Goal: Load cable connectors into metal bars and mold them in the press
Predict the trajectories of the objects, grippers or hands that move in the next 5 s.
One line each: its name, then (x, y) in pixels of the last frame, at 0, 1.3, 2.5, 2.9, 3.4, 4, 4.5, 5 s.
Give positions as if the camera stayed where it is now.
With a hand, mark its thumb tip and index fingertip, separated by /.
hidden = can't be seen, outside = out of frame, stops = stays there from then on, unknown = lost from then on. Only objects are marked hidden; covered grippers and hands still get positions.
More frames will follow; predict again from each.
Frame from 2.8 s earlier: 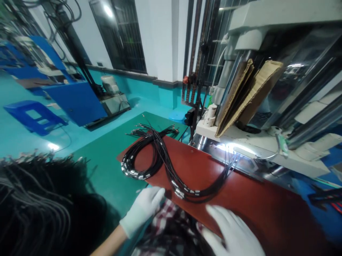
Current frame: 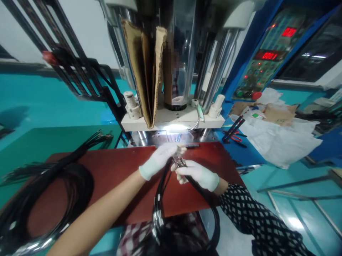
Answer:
black cable bundle with connectors: (211, 203) (203, 212) (198, 211) (197, 211) (196, 211) (195, 208) (196, 210) (199, 210)
long metal connector bar: (179, 146) (137, 161) (156, 156) (157, 157) (160, 157) (161, 159) (162, 160) (160, 157)
left hand: (175, 146)/(181, 146) (129, 170)/(132, 176) (157, 158)/(155, 167) (157, 159)/(156, 168) (159, 162)/(158, 170) stops
right hand: (176, 171)/(174, 170) (164, 184)/(167, 187) (163, 172)/(167, 181) (161, 175)/(164, 180) (160, 177)/(161, 181) (165, 171)/(166, 179) (161, 174)/(161, 178) (171, 163)/(169, 162)

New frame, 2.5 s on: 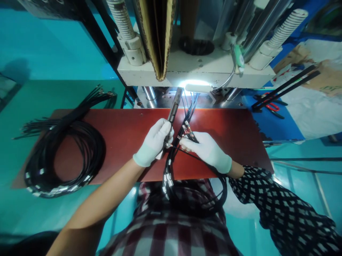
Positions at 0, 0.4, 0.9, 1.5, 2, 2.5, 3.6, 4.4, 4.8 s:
long metal connector bar: (171, 119) (172, 122) (175, 122) (178, 124) (178, 125) (175, 122) (181, 125) (181, 126) (184, 129)
left hand: (172, 123)/(170, 133) (172, 124)/(171, 135) (175, 128)/(172, 136) (176, 129)/(176, 141) (176, 129)/(177, 138) (175, 128)/(174, 138) (178, 131)/(174, 141) (178, 131)/(176, 142) (180, 135)/(178, 144)
right hand: (180, 140)/(184, 149) (177, 143)/(181, 148) (176, 144)/(176, 149) (184, 140)/(184, 148) (177, 142)/(177, 146) (190, 130)/(186, 128) (191, 132)/(190, 134) (198, 139)/(192, 138) (193, 135)/(196, 143)

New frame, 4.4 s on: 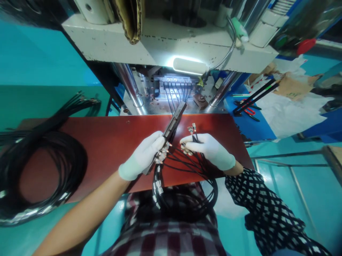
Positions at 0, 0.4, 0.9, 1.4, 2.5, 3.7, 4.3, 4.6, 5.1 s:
long metal connector bar: (168, 132) (171, 135) (172, 136) (172, 135) (173, 138) (174, 140) (174, 141) (172, 139) (170, 138)
left hand: (165, 137)/(164, 148) (167, 141)/(166, 150) (170, 145)/(164, 150) (168, 142)/(167, 149) (170, 144)/(168, 152) (171, 145)/(167, 154) (172, 148)/(163, 155) (170, 145)/(164, 153) (168, 143)/(164, 153)
right hand: (185, 144)/(179, 143) (180, 141)/(183, 148) (173, 141)/(179, 149) (187, 141)/(189, 135) (182, 137)/(190, 146) (186, 139)/(191, 148) (186, 137)/(187, 142) (194, 134)/(198, 129) (190, 130)/(192, 137)

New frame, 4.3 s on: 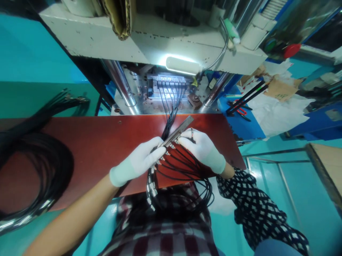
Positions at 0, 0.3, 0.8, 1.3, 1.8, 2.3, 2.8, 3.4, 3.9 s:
black cable bundle with connectors: (205, 186) (205, 183) (205, 181) (204, 182) (204, 181) (203, 179) (202, 191) (200, 194) (197, 198)
left hand: (165, 149)/(156, 156) (164, 146)/(157, 154) (162, 144)/(158, 154) (163, 146)/(158, 154) (166, 145)/(158, 153) (165, 144)/(159, 152) (163, 144)/(157, 152) stops
right hand: (180, 138)/(181, 143) (188, 134)/(192, 129) (184, 131)/(186, 137) (185, 132)/(189, 139) (185, 135)/(183, 135) (186, 136)/(184, 132) (172, 147)/(173, 146) (162, 156)/(165, 154) (155, 165)/(161, 167)

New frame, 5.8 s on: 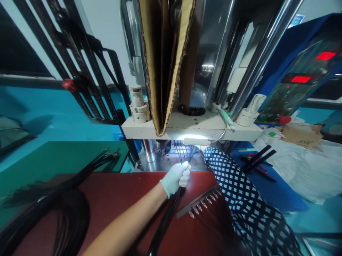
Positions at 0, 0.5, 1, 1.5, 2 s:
black cable bundle with connectors: (170, 210) outside (108, 195) stops
long metal connector bar: hidden (175, 161) (171, 169) (182, 174) (183, 178)
left hand: (193, 162)/(191, 171) (157, 247)/outside (154, 176)/(155, 167) (163, 175)/(165, 170) (163, 180)/(165, 176)

